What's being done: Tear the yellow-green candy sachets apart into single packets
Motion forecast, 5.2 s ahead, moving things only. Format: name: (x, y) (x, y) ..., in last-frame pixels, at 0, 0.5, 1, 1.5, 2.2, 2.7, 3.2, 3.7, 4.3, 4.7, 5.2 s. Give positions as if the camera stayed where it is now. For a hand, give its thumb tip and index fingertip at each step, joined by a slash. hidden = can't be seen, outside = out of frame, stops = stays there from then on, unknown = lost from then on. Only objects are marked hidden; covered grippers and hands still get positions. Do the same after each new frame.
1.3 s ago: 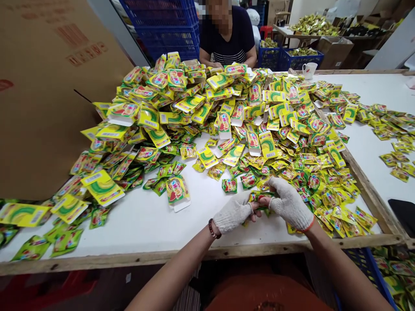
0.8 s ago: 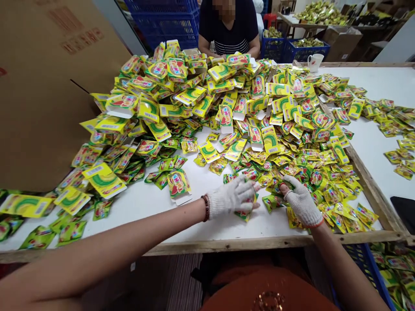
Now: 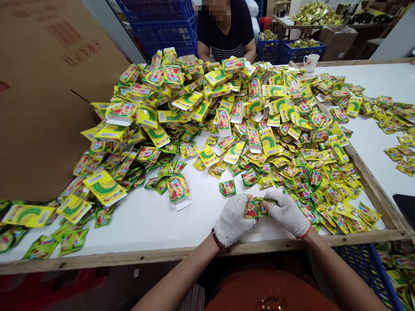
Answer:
yellow-green candy box: (253, 208) (253, 211) (253, 212) (241, 223) (237, 230) stops
yellow-green candy box: (179, 191) (179, 191) (179, 191) (179, 191) (179, 191) (179, 191) (179, 191) (175, 199) (242, 198) (247, 201) (247, 202)
left hand: (254, 214)/(251, 200) (253, 215)/(255, 198) (257, 216)/(255, 196) (257, 227)/(249, 212) (257, 199)/(251, 204) (248, 190)/(244, 186) (255, 197)/(251, 191) (184, 190)/(195, 181) (246, 203)/(242, 190) (246, 205)/(246, 190) (249, 204)/(247, 193)
right hand: (264, 202)/(263, 207) (263, 208)/(261, 208) (258, 220)/(254, 219) (269, 191)/(270, 197) (266, 188)/(266, 178) (267, 195)/(269, 201) (262, 194)/(263, 195) (254, 199)/(256, 196) (264, 184)/(263, 184) (263, 186)/(267, 193) (260, 193)/(256, 192)

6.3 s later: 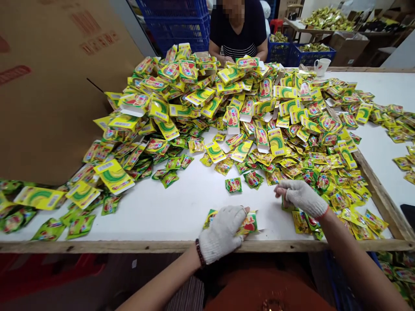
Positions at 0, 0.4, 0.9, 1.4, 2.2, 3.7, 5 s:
yellow-green candy box: (211, 219) (154, 208) stops
yellow-green candy box: (247, 224) (196, 230) stops
yellow-green candy box: (215, 152) (215, 152) (215, 152) (215, 152) (237, 188) (256, 202) (201, 231)
bunch of small candy sachets: hidden (271, 177) (262, 197) (262, 202) (269, 193) (266, 200) hidden
left hand: (241, 231)/(249, 211) (224, 198)/(225, 195) (249, 188)/(245, 197) (260, 198)/(256, 205) (237, 185)/(234, 182) (252, 208)/(254, 190) (246, 183)/(243, 181)
right hand: (276, 189)/(277, 196) (276, 179)/(269, 171) (266, 195)/(269, 198) (258, 200)/(259, 194) (269, 187)/(266, 186) (268, 200)/(274, 205) (291, 173)/(291, 171)

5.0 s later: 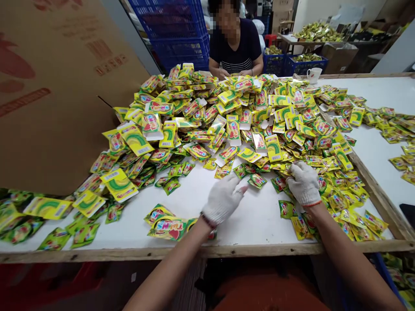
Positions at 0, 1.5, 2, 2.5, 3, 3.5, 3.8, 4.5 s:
yellow-green candy box: hidden hidden hidden (256, 185) (257, 193) (257, 197) (261, 199) (233, 225)
bunch of small candy sachets: (288, 175) (265, 191) (279, 185) (279, 183) (271, 195) hidden hidden hidden
left hand: (245, 187)/(242, 185) (231, 157)/(226, 150) (245, 177)/(258, 173) (257, 193)/(253, 179) (256, 198)/(252, 190) (256, 198)/(253, 193) (259, 201)/(256, 193) (240, 236)/(233, 225)
right hand: (289, 175)/(288, 174) (265, 186)/(265, 187) (280, 177)/(281, 177) (280, 177)/(280, 178) (269, 188)/(269, 192) (266, 193)/(263, 196) (268, 198)/(272, 204) (276, 191)/(273, 195)

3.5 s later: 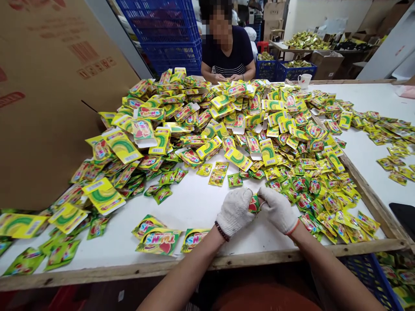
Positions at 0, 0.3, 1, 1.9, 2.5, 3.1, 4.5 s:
yellow-green candy box: (254, 204) (257, 206) (229, 235) (196, 241) stops
yellow-green candy box: (238, 159) (238, 159) (238, 159) (238, 159) (238, 159) (241, 159) (255, 205)
bunch of small candy sachets: hidden hidden hidden (273, 189) (256, 197) (262, 194) (263, 201)
left hand: (252, 203)/(249, 198) (255, 207)/(252, 198) (237, 245)/(229, 233) (226, 177)/(222, 173) (255, 196)/(251, 192) (239, 171)/(246, 166) (250, 212)/(251, 199)
right hand: (262, 199)/(260, 201) (265, 203)/(269, 210) (272, 196)/(269, 200) (274, 188)/(281, 192) (258, 194)/(263, 197) (260, 192)/(259, 187) (262, 196)/(259, 196)

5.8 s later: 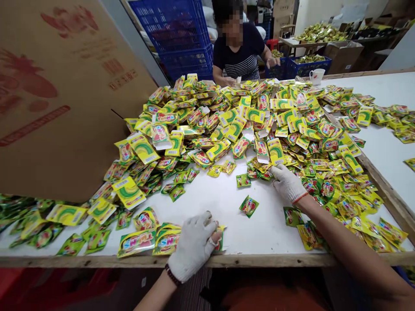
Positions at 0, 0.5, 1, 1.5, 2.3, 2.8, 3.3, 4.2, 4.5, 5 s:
yellow-green candy box: (218, 239) (208, 235) stops
yellow-green candy box: (241, 147) (241, 147) (241, 147) (241, 147) (247, 158) (254, 201) (260, 204) (242, 238) (222, 242) (219, 244)
bunch of small candy sachets: hidden (267, 196) (263, 196) (259, 197) (283, 183) (270, 197) (272, 201) hidden hidden hidden
bunch of small candy sachets: hidden hidden hidden hidden hidden hidden hidden hidden (261, 181) (276, 186)
left hand: (219, 230)/(218, 226) (230, 167)/(232, 160) (234, 178)/(231, 182) (260, 198)/(257, 198) (248, 169)/(243, 160) (252, 207)/(252, 194) (256, 210)/(257, 195) (240, 244)/(242, 224) (220, 232)/(220, 230) (263, 170)/(266, 168)
right hand: (275, 179)/(267, 173) (278, 194)/(273, 198) (264, 197)/(268, 198) (263, 194)/(264, 189) (279, 178)/(279, 179) (270, 194)/(270, 195) (271, 201)/(265, 195) (265, 196)/(268, 204) (260, 180)/(264, 174) (276, 185)/(272, 178)

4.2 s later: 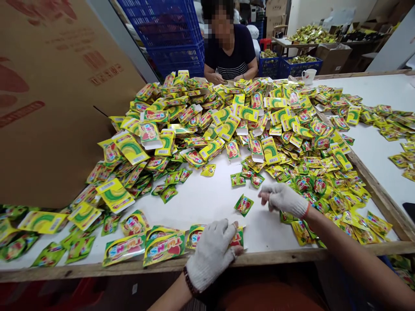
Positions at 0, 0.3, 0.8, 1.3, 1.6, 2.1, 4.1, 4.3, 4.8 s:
yellow-green candy box: (237, 238) (216, 243) stops
yellow-green candy box: hidden hidden hidden hidden hidden hidden (239, 178) (248, 188) (249, 195)
bunch of small candy sachets: hidden (256, 180) (270, 184) (259, 191) (261, 193) (258, 188) (263, 182) (263, 184) (262, 190)
left hand: (235, 244)/(237, 224) (215, 233)/(215, 231) (258, 169)/(260, 167) (259, 188)/(257, 183) (264, 190)/(260, 188) (262, 184)/(258, 180) (234, 184)/(240, 176) (248, 196)/(247, 182) (245, 200)/(246, 186)
right hand: (259, 195)/(263, 203) (254, 180)/(259, 173) (271, 184)/(267, 177) (262, 188)/(267, 193) (263, 187)/(269, 193) (263, 181)/(267, 186) (261, 185)/(258, 177) (261, 184)/(258, 176) (263, 186)/(260, 185)

